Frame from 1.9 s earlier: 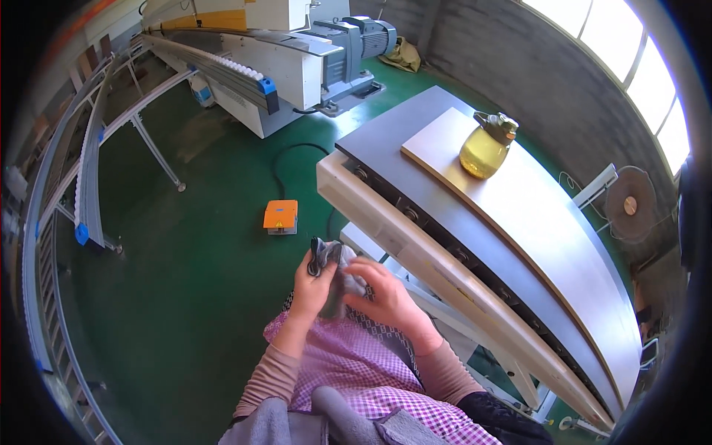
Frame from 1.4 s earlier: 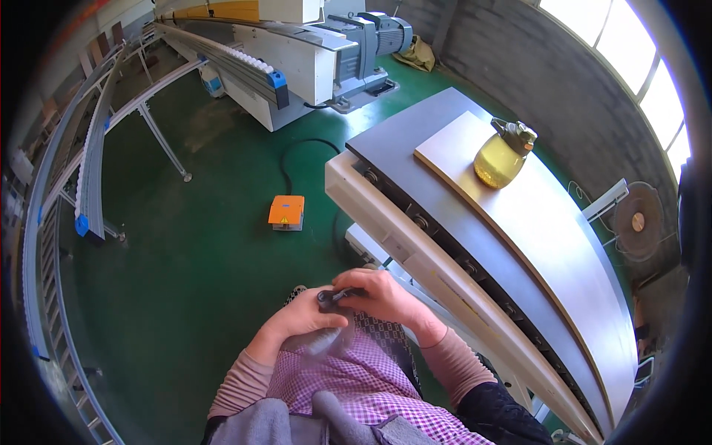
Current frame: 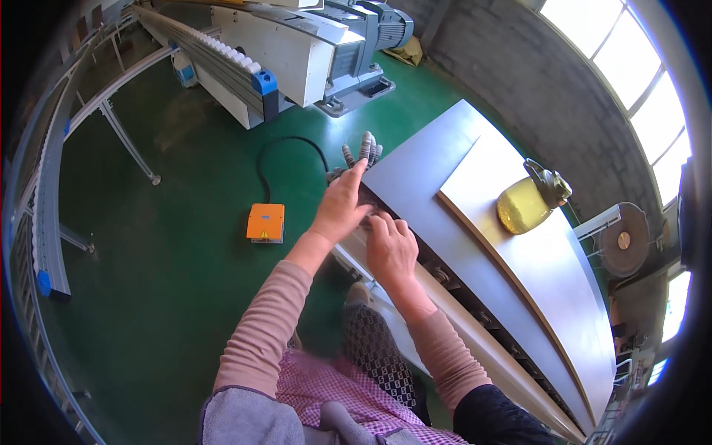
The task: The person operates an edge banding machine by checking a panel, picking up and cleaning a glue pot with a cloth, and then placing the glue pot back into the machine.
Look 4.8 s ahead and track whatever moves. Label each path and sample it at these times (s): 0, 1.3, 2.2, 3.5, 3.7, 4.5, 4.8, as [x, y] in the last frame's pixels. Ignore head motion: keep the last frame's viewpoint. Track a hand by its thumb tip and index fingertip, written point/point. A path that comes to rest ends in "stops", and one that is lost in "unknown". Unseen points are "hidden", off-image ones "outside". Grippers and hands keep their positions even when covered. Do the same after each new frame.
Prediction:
translucent tea bottle with olive lid: [531, 199] [524, 198] hidden outside outside hidden hidden
pair of grey work gloves: [360, 172] [368, 204] stops
left hand: [371, 204]/[366, 162] [269, 391]/[264, 383] [277, 379]/[271, 369] unknown
right hand: [374, 234]/[373, 220] [535, 186]/[550, 158] unknown

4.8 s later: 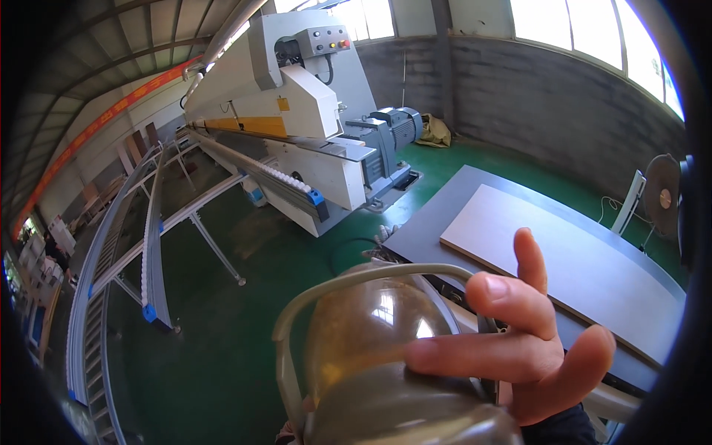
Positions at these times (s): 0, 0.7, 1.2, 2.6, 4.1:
translucent tea bottle with olive lid: [387, 362] [398, 377] [387, 386] [385, 406] [382, 395]
right hand: [392, 396]/[603, 292] outside/[669, 297] unknown

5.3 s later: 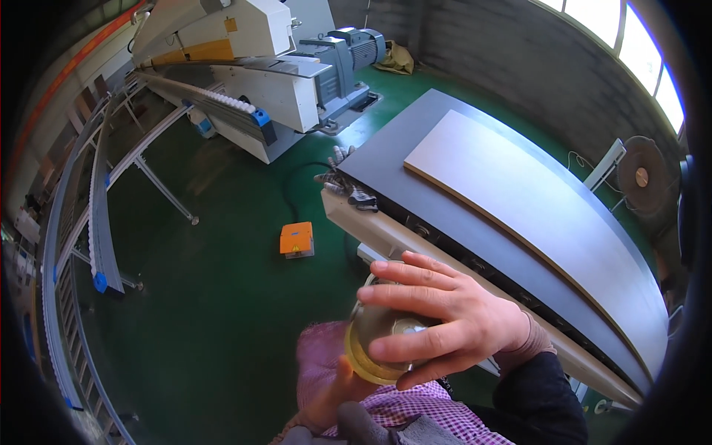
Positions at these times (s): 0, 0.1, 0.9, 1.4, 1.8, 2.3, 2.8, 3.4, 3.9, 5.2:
translucent tea bottle with olive lid: [386, 339] [396, 329] [494, 161] stops
right hand: [404, 383]/[370, 349] [409, 370]/[380, 324] [489, 143]/[504, 109] [486, 141]/[505, 116] [491, 138]/[511, 118] stops

